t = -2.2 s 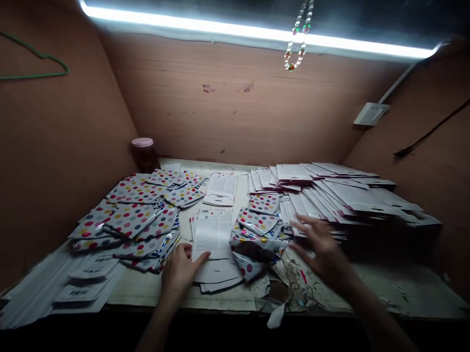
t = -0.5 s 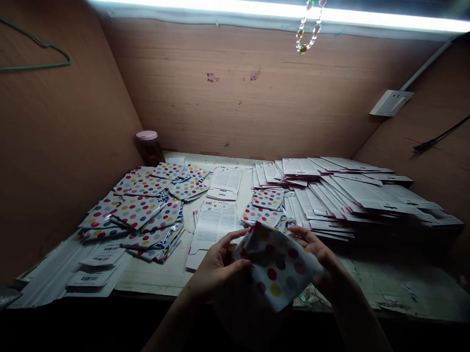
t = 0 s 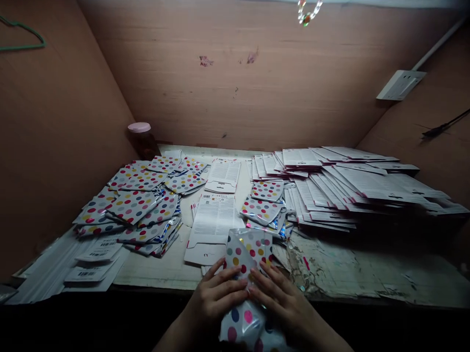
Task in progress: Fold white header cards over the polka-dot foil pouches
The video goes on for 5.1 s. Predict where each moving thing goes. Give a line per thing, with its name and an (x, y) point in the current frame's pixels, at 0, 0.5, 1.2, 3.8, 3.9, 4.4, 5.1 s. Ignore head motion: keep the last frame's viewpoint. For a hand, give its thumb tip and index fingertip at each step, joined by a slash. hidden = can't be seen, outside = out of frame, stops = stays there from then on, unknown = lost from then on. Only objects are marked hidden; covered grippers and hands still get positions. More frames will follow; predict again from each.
polka-dot foil pouch: (248, 279) (252, 265) (248, 276) hidden (271, 308) hidden hidden
white printed header card sleeve: (212, 228) (212, 228) (212, 228) (201, 259) (212, 264) (232, 269) (225, 245)
left hand: (239, 297)/(252, 293) (229, 275)/(220, 249) (231, 291)/(247, 277) (170, 269)/(217, 230) (176, 270)/(227, 235) (222, 271)/(245, 262) (231, 274)/(238, 255)
right hand: (266, 305)/(249, 288) (275, 276)/(285, 254) (274, 294)/(258, 280) unknown

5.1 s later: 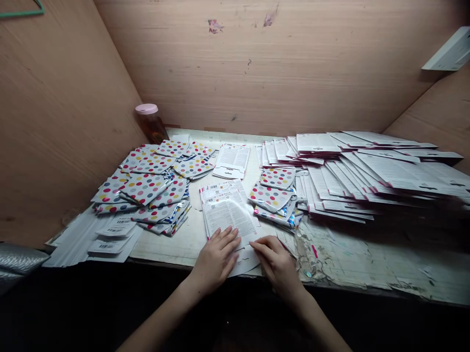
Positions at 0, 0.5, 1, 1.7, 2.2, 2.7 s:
white printed header card sleeve: (231, 230) (231, 230) (232, 229) (235, 233) (233, 237) (244, 243)
left hand: (237, 257)/(244, 240) (246, 283)/(241, 233) (245, 284)/(241, 234) (227, 274)/(233, 268) (212, 285)/(229, 270) unknown
right hand: (259, 250)/(248, 244) (248, 242)/(247, 245) (248, 241)/(245, 244) (254, 271)/(248, 274) (242, 282)/(238, 255) (273, 262)/(260, 240)

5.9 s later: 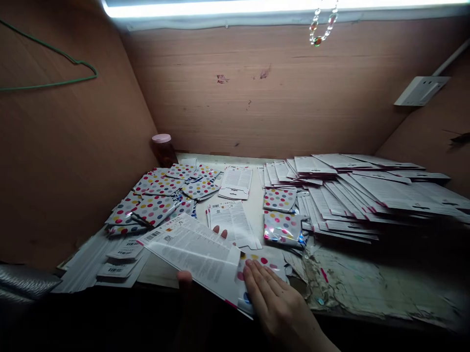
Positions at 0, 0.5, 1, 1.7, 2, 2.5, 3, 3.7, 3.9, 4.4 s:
white printed header card sleeve: hidden (235, 270) (249, 259) (244, 264) (245, 265) (244, 265) (245, 262) (248, 258) (266, 260) (323, 160)
right hand: (256, 293)/(240, 270) (240, 294)/(232, 278) (280, 277)/(271, 274) (262, 277)/(261, 284) (263, 301)/(262, 310) (261, 274)/(261, 281) (270, 320)/(262, 313) (255, 302)/(248, 276) (285, 276)/(271, 253) (314, 187)/(308, 180)

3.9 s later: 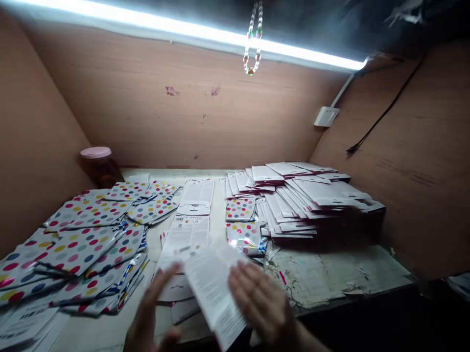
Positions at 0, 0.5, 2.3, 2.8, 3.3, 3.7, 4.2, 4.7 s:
white printed header card sleeve: (218, 288) (268, 173) hidden hidden hidden hidden hidden hidden
polka-dot foil pouch: (244, 238) (244, 238) (233, 253) (208, 306) hidden hidden hidden hidden
white printed header card sleeve: (182, 244) (181, 252) (133, 309) (148, 307) (190, 318) (208, 293) stops
left hand: (178, 318)/(174, 272) (165, 254)/(160, 254) (73, 330)/(135, 263) (110, 330)/(160, 263) (170, 312)/(209, 281) (206, 315)/(208, 287) outside/(216, 313) outside/(215, 310)
right hand: (242, 299)/(227, 276) (263, 197)/(259, 191) (246, 263)/(228, 248) (206, 343)/(190, 315) (207, 348)/(198, 332) (241, 303)/(235, 302) (235, 304)/(233, 308) (232, 309)/(232, 317)

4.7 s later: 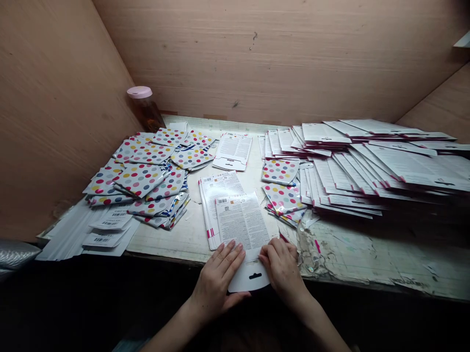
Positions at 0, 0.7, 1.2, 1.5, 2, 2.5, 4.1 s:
white printed header card sleeve: (243, 238) (243, 227) (240, 235) (301, 188) (339, 123) hidden hidden
polka-dot foil pouch: (283, 198) (283, 198) (283, 198) (283, 198) (283, 198) (283, 198) (273, 204)
white printed header card sleeve: (219, 191) (219, 191) (219, 191) (219, 191) (221, 204) (218, 212) (169, 240)
left hand: (249, 296)/(246, 252) (234, 265)/(241, 262) (225, 290)/(245, 276) (219, 216)/(197, 191) (205, 204)/(196, 202) (202, 205)/(196, 207) (138, 245)/(181, 201)
right hand: (262, 256)/(261, 261) (262, 263)/(259, 268) (249, 274)/(244, 253) (322, 207)/(304, 193) (288, 183)/(285, 175) (258, 246)/(244, 241) (294, 228)/(278, 217)

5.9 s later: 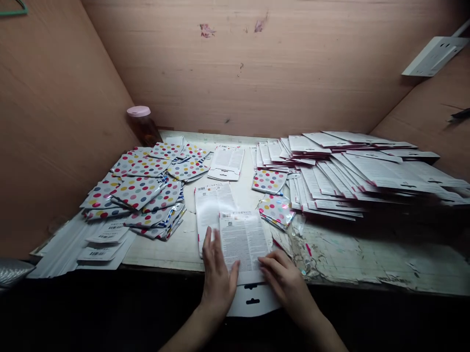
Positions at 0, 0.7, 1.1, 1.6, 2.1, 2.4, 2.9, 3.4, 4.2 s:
white printed header card sleeve: (246, 256) (246, 254) (246, 254) (248, 256) (245, 230) (240, 240) (309, 148) (320, 132) hidden
right hand: (270, 270)/(260, 264) (263, 275)/(261, 281) (266, 281)/(264, 281) (279, 326)/(273, 332) (263, 261)/(256, 259) (260, 287)/(251, 267) (320, 163)/(308, 161) (277, 194)/(270, 187) (234, 231)/(232, 222)

